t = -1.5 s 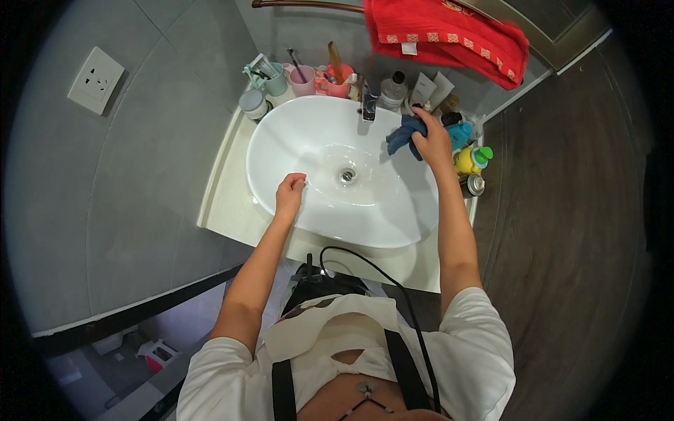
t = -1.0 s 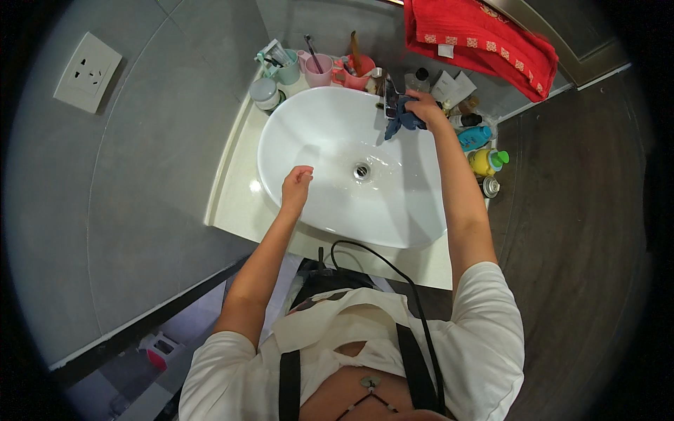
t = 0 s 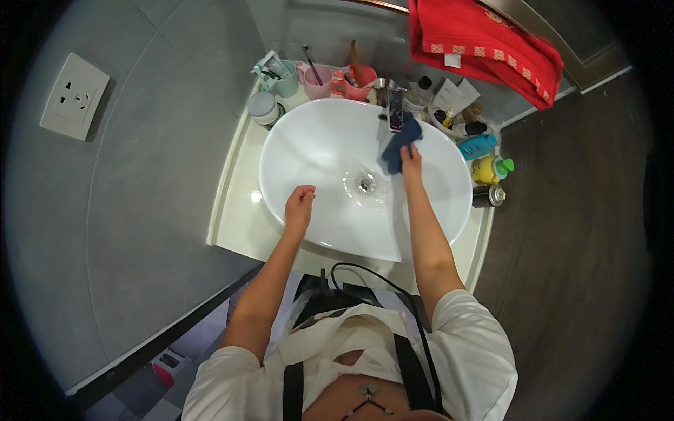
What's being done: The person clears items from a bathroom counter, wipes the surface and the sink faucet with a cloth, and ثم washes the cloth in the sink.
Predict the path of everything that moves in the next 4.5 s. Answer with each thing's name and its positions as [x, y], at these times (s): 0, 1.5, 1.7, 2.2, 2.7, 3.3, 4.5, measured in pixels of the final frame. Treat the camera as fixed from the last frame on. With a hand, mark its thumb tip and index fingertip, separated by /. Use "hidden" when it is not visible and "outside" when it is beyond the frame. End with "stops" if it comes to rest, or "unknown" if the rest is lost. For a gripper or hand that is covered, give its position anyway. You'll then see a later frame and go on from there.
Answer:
dark blue cloth: [400, 143] [395, 152] [340, 139] [290, 171] [402, 205] [323, 128] [357, 162]
left hand: [310, 192]/[314, 189] [306, 191]/[306, 185] [289, 186]/[289, 179] [268, 181]/[268, 173] [305, 187]/[306, 181] [303, 196]/[304, 189] [342, 141]/[358, 147]
right hand: [402, 146]/[405, 141] [401, 146]/[394, 135] [346, 134]/[331, 127] [302, 181]/[289, 165] [422, 207]/[415, 197] [336, 142]/[324, 129] [364, 179]/[363, 161]

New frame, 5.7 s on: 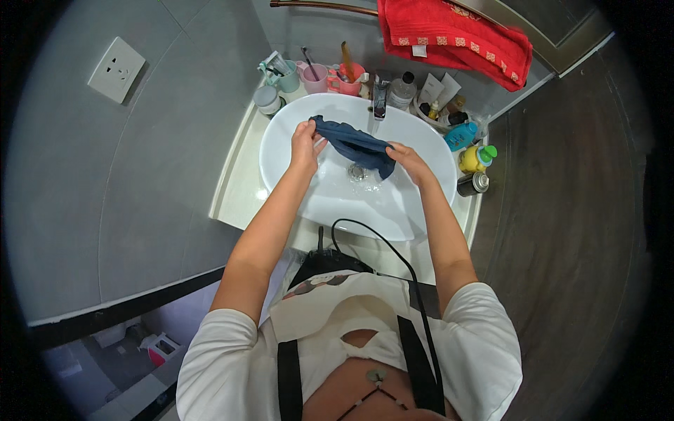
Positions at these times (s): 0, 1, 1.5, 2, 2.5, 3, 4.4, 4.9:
dark blue cloth: [356, 143] [350, 157] [352, 148] [366, 151] [368, 159] [361, 145] [338, 132] [335, 177]
left hand: [314, 121]/[316, 124] [327, 146]/[325, 149] [334, 135]/[332, 139] [341, 138]/[353, 141] [362, 142]/[373, 148] [331, 124]/[331, 128] [298, 144]/[295, 140] [295, 190]/[296, 188]
right hand: [387, 147]/[382, 147] [375, 183]/[376, 166] [377, 134]/[368, 128] [380, 141]/[377, 132] [372, 137]/[373, 138] [403, 153]/[400, 142] [386, 148]/[388, 140] [385, 204]/[380, 197]

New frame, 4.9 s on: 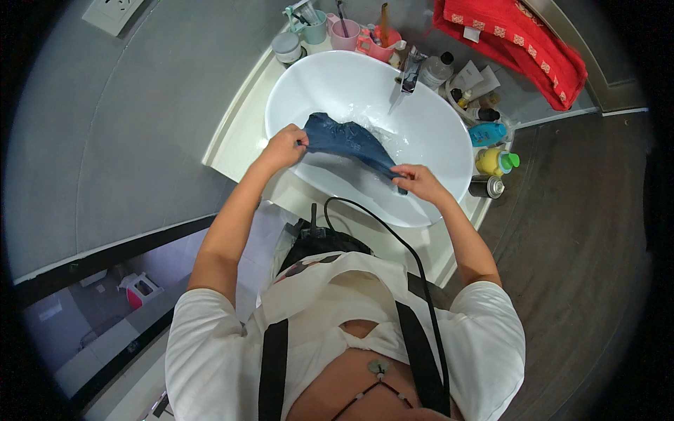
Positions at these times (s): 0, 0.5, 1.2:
dark blue cloth: [348, 142] [354, 135] [367, 158]
left hand: [301, 147]/[302, 146] [309, 152]/[311, 151] [312, 147]/[318, 139]
right hand: [394, 183]/[391, 174] [405, 159]/[399, 154] [373, 183]/[365, 171]

